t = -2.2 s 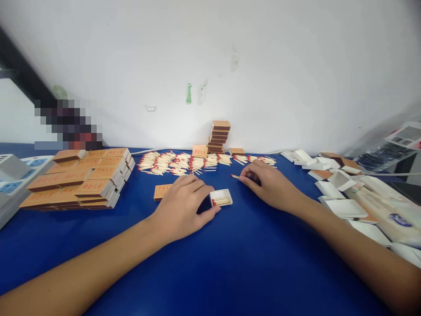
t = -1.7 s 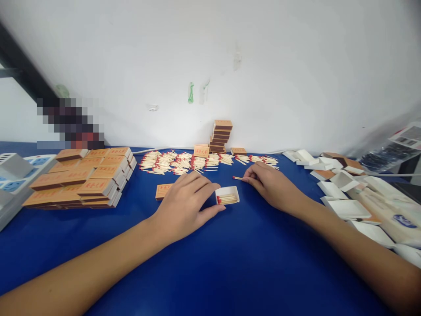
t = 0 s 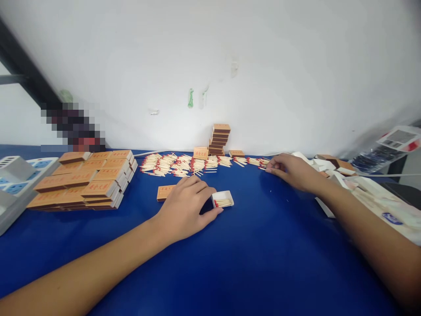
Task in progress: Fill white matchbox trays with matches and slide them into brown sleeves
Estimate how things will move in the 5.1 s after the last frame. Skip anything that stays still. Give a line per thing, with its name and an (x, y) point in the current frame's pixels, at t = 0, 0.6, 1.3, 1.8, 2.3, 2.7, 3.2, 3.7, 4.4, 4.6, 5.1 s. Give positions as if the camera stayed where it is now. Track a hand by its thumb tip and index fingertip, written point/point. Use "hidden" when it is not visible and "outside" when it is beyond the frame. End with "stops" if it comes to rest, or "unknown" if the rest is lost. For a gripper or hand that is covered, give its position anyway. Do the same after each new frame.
small bunch of red-tipped matches: (264, 169) (225, 195) hidden hidden hidden hidden hidden hidden hidden hidden hidden
small bunch of red-tipped matches: hidden hidden (267, 166) (262, 168) (242, 182) (239, 181) (226, 197) hidden hidden hidden hidden
small bunch of red-tipped matches: hidden hidden hidden hidden hidden hidden hidden (265, 167) (259, 176) stops
right hand: (265, 168)/(269, 172) (233, 193)/(233, 196) (270, 165)/(271, 168) (261, 169)/(267, 172) (247, 182)/(251, 186) (243, 182)/(247, 184) (234, 193)/(234, 197) (267, 165)/(272, 168) (265, 174)/(268, 178) (262, 177)/(268, 180) (258, 176)/(264, 181)

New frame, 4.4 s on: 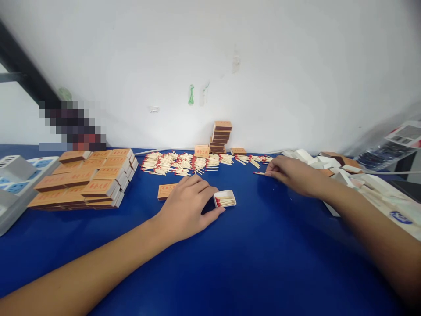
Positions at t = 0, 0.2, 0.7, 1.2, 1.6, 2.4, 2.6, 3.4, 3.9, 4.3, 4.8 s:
small bunch of red-tipped matches: (261, 174) (259, 175) (258, 175) (254, 175) (254, 176) (225, 200) hidden hidden hidden hidden hidden
small bunch of red-tipped matches: hidden hidden hidden hidden hidden hidden hidden (252, 168) (251, 169) (249, 172) (225, 197)
right hand: (267, 171)/(270, 176) (264, 175)/(270, 178) (260, 174)/(266, 179) (256, 174)/(260, 180) (259, 177)/(262, 181) (233, 197)/(233, 199) (236, 191)/(235, 194) (258, 169)/(260, 171) (255, 170)/(257, 172) (252, 171)/(256, 176) (234, 194)/(234, 199)

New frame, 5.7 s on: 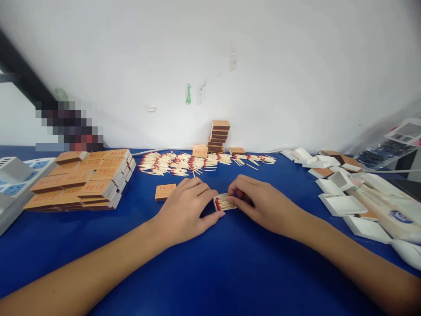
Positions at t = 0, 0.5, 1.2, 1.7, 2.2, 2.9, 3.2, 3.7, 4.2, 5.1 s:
small bunch of red-tipped matches: hidden (252, 166) (252, 166) (252, 166) (249, 165) (251, 170) (249, 169) (224, 196) (225, 203) hidden
right hand: (230, 198)/(231, 200) (257, 165)/(259, 165) (254, 164)/(254, 170) (257, 166)/(256, 168) (253, 166)/(255, 170) (259, 171)/(260, 174) (255, 170)/(256, 172) (234, 191)/(234, 194) (230, 200)/(229, 201) (270, 163)/(271, 164)

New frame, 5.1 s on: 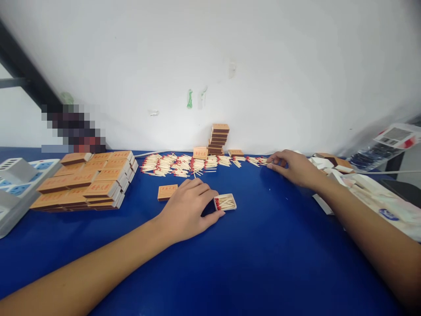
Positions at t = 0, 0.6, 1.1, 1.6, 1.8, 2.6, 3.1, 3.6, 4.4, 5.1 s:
small bunch of red-tipped matches: (264, 163) (265, 166) (265, 166) (263, 163) (238, 180) (224, 201) (225, 204) hidden hidden hidden
right hand: (268, 165)/(268, 166) (269, 167)/(272, 170) (269, 165)/(273, 170) (265, 164)/(269, 167) (246, 176)/(248, 181) (231, 199)/(228, 200) (230, 200)/(231, 202) (252, 167)/(253, 167) (254, 170)/(258, 173) (250, 168)/(251, 171)

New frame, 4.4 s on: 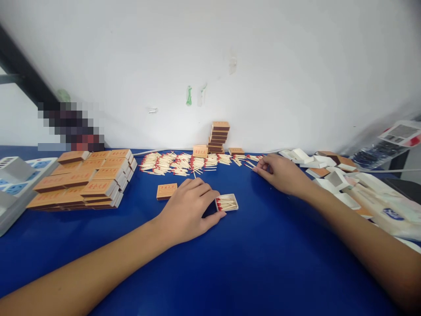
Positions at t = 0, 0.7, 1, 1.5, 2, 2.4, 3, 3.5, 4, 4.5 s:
small bunch of red-tipped matches: (250, 165) (247, 165) (249, 168) (238, 177) (224, 199) hidden hidden hidden hidden hidden
right hand: (255, 168)/(259, 172) (250, 167)/(251, 170) (253, 168)/(255, 172) (245, 174)/(245, 179) (231, 195)/(230, 197) (255, 164)/(259, 167) (244, 165)/(237, 159) (245, 165)/(236, 162) (245, 168)/(235, 164) (247, 172)/(248, 173)

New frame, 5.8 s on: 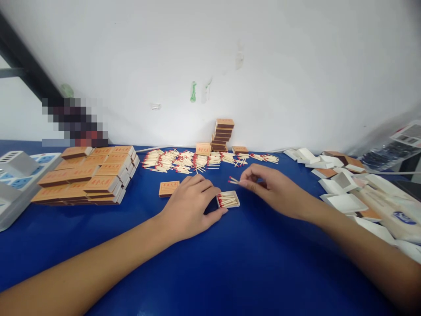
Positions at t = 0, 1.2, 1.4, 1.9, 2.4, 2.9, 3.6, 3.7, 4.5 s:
small bunch of red-tipped matches: hidden hidden hidden (249, 170) (246, 169) (241, 181) (229, 195) (228, 199) hidden
right hand: (241, 179)/(243, 186) (252, 168)/(241, 163) (254, 167)/(240, 159) (252, 168)/(249, 170) (251, 168)/(252, 173) (247, 179)/(249, 181) (238, 189)/(240, 195) (236, 191)/(237, 197) (234, 191)/(236, 194)

